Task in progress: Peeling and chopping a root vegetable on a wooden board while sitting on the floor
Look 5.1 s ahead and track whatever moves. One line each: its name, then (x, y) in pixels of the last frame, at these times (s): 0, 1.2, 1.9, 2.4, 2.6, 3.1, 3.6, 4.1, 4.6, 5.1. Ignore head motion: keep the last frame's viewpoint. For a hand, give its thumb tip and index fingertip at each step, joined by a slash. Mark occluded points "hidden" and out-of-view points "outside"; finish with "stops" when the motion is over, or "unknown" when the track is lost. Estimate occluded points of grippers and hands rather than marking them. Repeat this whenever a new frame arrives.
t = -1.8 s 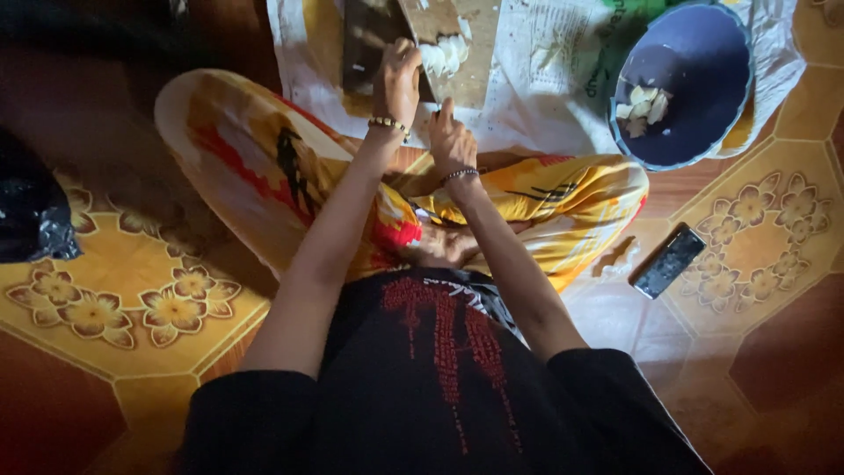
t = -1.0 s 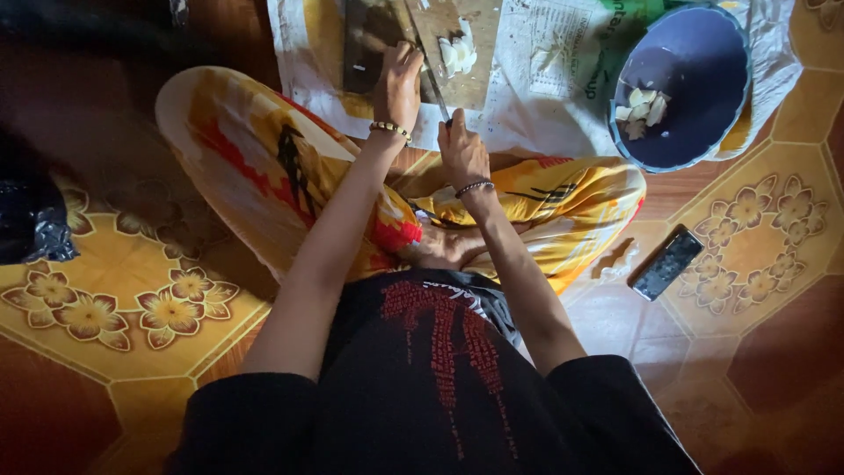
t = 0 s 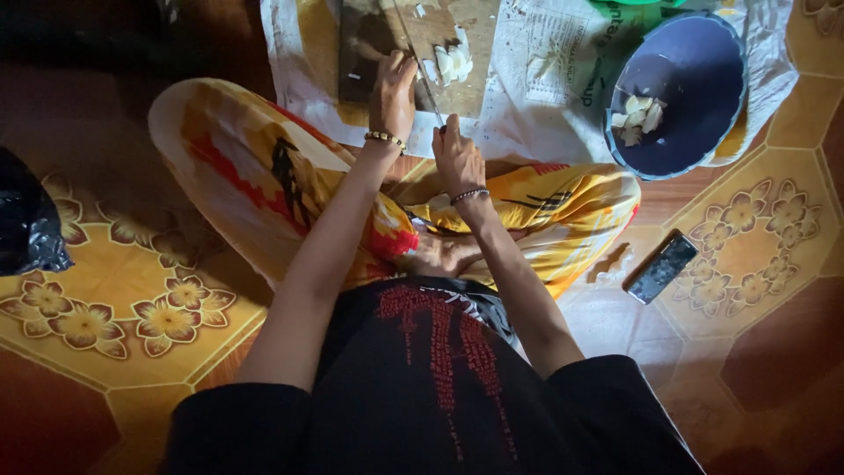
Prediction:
long kitchen knife: (422, 75) (410, 56) (410, 58) (422, 76) (424, 78) (437, 65) (429, 83) (432, 65) (427, 83) (417, 80)
right hand: (437, 131)/(452, 117) (426, 109)/(444, 87) (424, 115)/(444, 93) (438, 130)/(452, 119) (436, 133)/(451, 123) (454, 127)/(470, 120) (442, 142)/(457, 127) (444, 126)/(458, 122) (438, 143)/(452, 134) (434, 131)/(448, 125)

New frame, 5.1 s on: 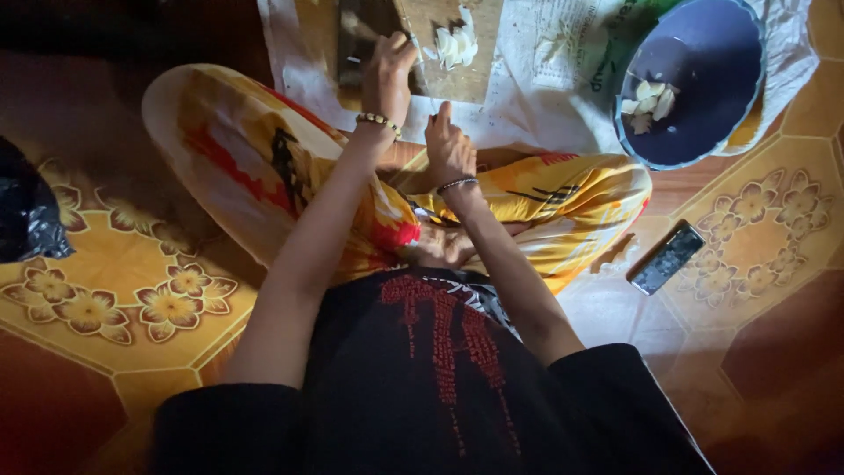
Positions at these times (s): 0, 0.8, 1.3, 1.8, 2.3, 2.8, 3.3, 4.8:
long kitchen knife: (418, 63) (423, 65) (411, 48) (417, 42) (417, 61) (418, 51) (415, 51) (420, 66)
right hand: (435, 117)/(450, 110) (435, 119)/(447, 113) (425, 100)/(442, 78) (428, 106)/(445, 92) (430, 123)/(443, 115) (427, 110)/(448, 92) (427, 104)/(447, 84) (431, 123)/(446, 113)

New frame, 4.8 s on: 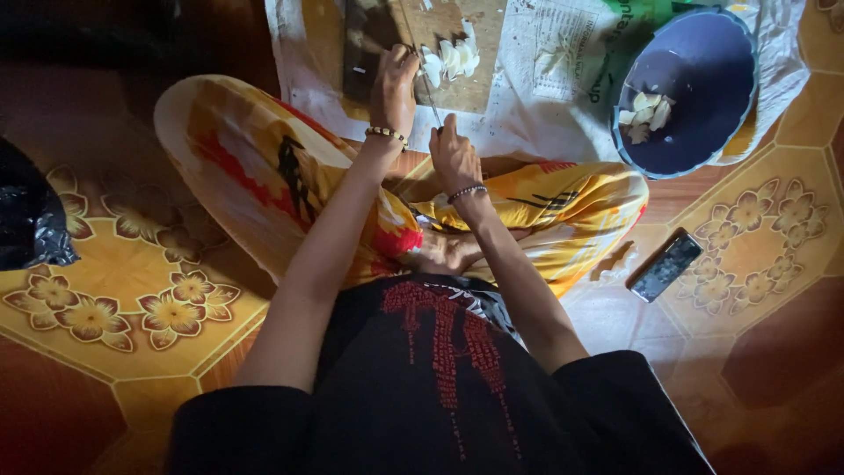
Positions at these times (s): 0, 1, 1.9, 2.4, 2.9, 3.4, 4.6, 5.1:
long kitchen knife: (423, 74) (423, 68) (418, 67) (426, 81) (419, 50) (488, 56) (585, 39) outside
peeled root vegetable chunk: (415, 62) (416, 60) (410, 61) (414, 58) (411, 60) (392, 72) stops
bunch of white vegetable slices: (455, 58) (455, 58) (455, 58) (455, 58) (455, 58) (447, 65) outside outside
left hand: (407, 73)/(417, 61) (410, 73)/(419, 63) (409, 71)/(414, 65) (409, 69)/(417, 56) (404, 72)/(414, 60) (417, 83)/(422, 45) outside unknown
right hand: (434, 129)/(449, 119) (432, 128)/(452, 113) (431, 123)/(446, 117) (438, 138)/(453, 126) (443, 107)/(459, 98) (494, 109)/(501, 106) (579, 62)/(573, 78) (700, 8)/(718, 14)

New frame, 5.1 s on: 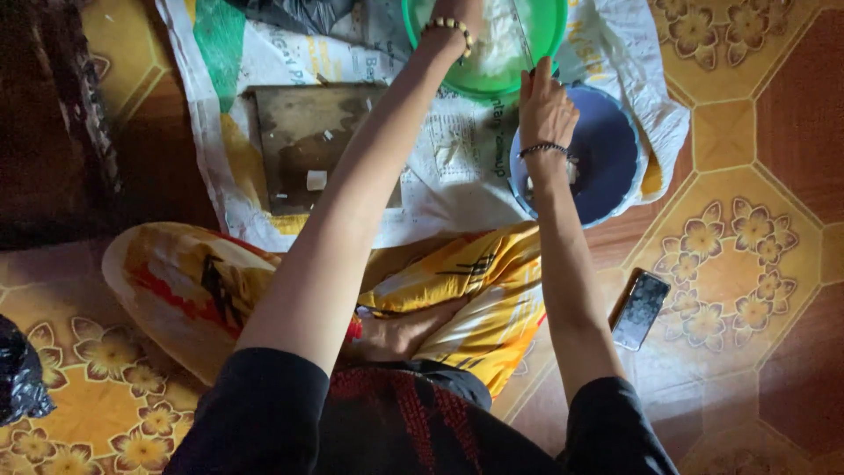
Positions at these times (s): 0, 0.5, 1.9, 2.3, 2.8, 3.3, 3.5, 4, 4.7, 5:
long kitchen knife: (522, 36) hidden (352, 172) (351, 162) (349, 163) (352, 169) (351, 171) (348, 169) (347, 163) (352, 178)
peeled root vegetable chunk: (316, 179) (316, 179) (337, 171) (333, 167) stops
right hand: (528, 73)/(543, 73) (506, 85)/(518, 84) (377, 220)/(388, 217) (377, 207)/(388, 200) (370, 203)/(385, 188) (372, 216)/(384, 212) (374, 214)/(385, 211) (371, 207)/(380, 204) (369, 205)/(379, 197) (374, 224)/(386, 218)

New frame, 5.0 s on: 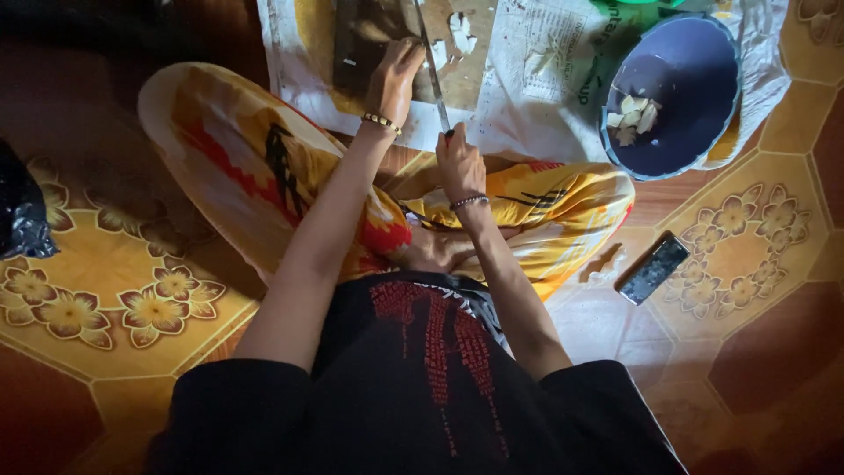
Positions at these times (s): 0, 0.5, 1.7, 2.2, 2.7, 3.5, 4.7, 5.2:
long kitchen knife: (433, 75) (431, 59) (426, 53) (428, 73) (432, 73) (427, 77) (446, 37) (429, 79)
right hand: (441, 138)/(454, 136) (440, 120)/(458, 107) (429, 107)/(445, 99) (433, 134)/(447, 127) (439, 132)/(452, 129) (434, 141)/(449, 134) (463, 90)/(480, 81) (440, 142)/(455, 135)

